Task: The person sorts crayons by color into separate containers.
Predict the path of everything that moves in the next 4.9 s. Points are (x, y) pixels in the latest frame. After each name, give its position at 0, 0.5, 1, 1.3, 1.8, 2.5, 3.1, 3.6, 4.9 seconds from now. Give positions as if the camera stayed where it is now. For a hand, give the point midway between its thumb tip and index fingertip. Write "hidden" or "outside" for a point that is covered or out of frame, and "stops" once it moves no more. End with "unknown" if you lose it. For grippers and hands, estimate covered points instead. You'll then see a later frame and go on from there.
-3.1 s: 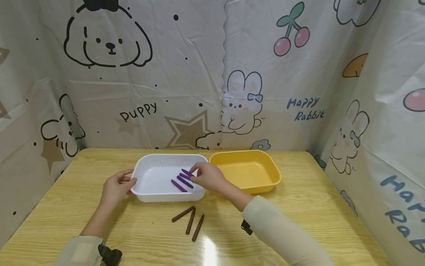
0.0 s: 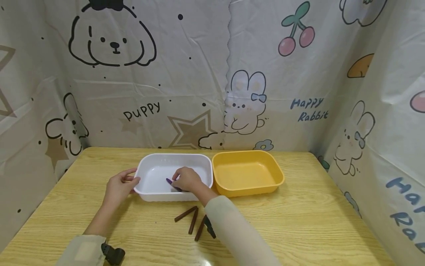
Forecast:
right hand: (174, 181) (176, 179) (182, 175) (186, 171) (194, 168) (212, 162) (236, 159) (250, 160) (275, 167)

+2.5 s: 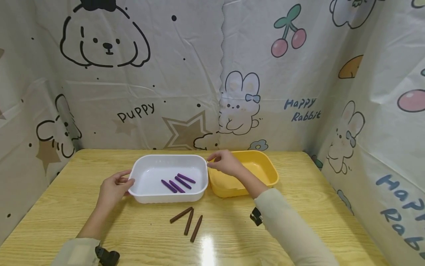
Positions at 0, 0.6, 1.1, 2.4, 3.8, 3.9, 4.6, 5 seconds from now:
left hand: (135, 174) (135, 174) (135, 174) (136, 173) (152, 194) (157, 198) (183, 212) (184, 212)
right hand: (207, 163) (231, 159) (245, 160) (270, 167) stops

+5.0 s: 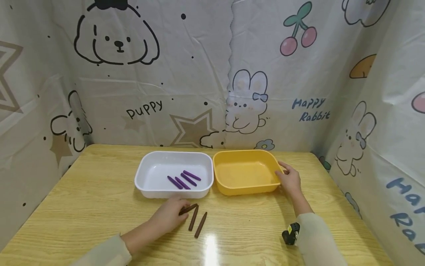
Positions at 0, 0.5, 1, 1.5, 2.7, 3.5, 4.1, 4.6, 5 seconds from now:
brown crayon: (187, 210) (188, 209) (193, 204) (211, 185) (236, 169) (238, 174) (237, 183) stops
left hand: (190, 208) (189, 209) (193, 203) (212, 186) (235, 170) (236, 176) (235, 173) (234, 170) (230, 174)

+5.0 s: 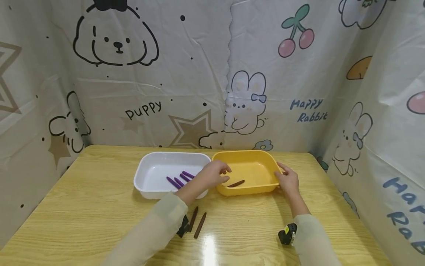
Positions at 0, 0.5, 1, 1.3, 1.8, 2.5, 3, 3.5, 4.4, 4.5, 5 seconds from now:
brown crayon: (193, 219) (193, 219) (193, 219) (193, 219) (195, 218) (202, 203) (217, 177) (225, 168) (231, 170) (232, 170) (232, 173)
left hand: (229, 174) (220, 183) (205, 203) (197, 210) (195, 217) (200, 204) (215, 179) (224, 170) (231, 171) (231, 171) (230, 176)

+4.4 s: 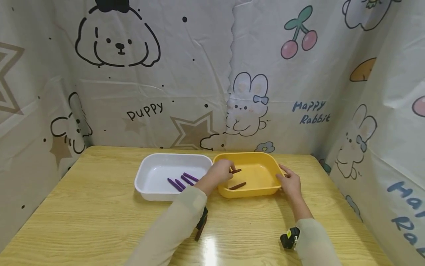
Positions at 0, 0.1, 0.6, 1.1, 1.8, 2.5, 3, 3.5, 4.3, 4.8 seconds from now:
brown crayon: (233, 172) (234, 172) (234, 176) (232, 181) stops
brown crayon: (200, 231) (200, 231) (200, 231) (200, 231) (200, 231) (200, 231) (200, 231) (200, 231) (203, 222) (204, 220)
left hand: (232, 173) (232, 173) (231, 177) (233, 176) (234, 175) (225, 182) (215, 193) (208, 215) (200, 225) (204, 220)

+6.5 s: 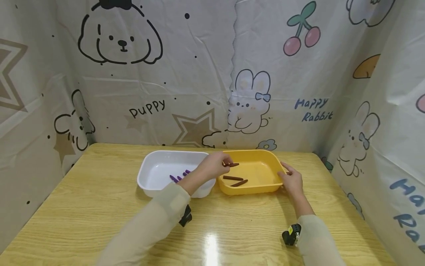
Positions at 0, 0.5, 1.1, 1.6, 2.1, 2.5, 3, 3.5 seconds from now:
brown crayon: (230, 165) (233, 164) (233, 165) (234, 167) stops

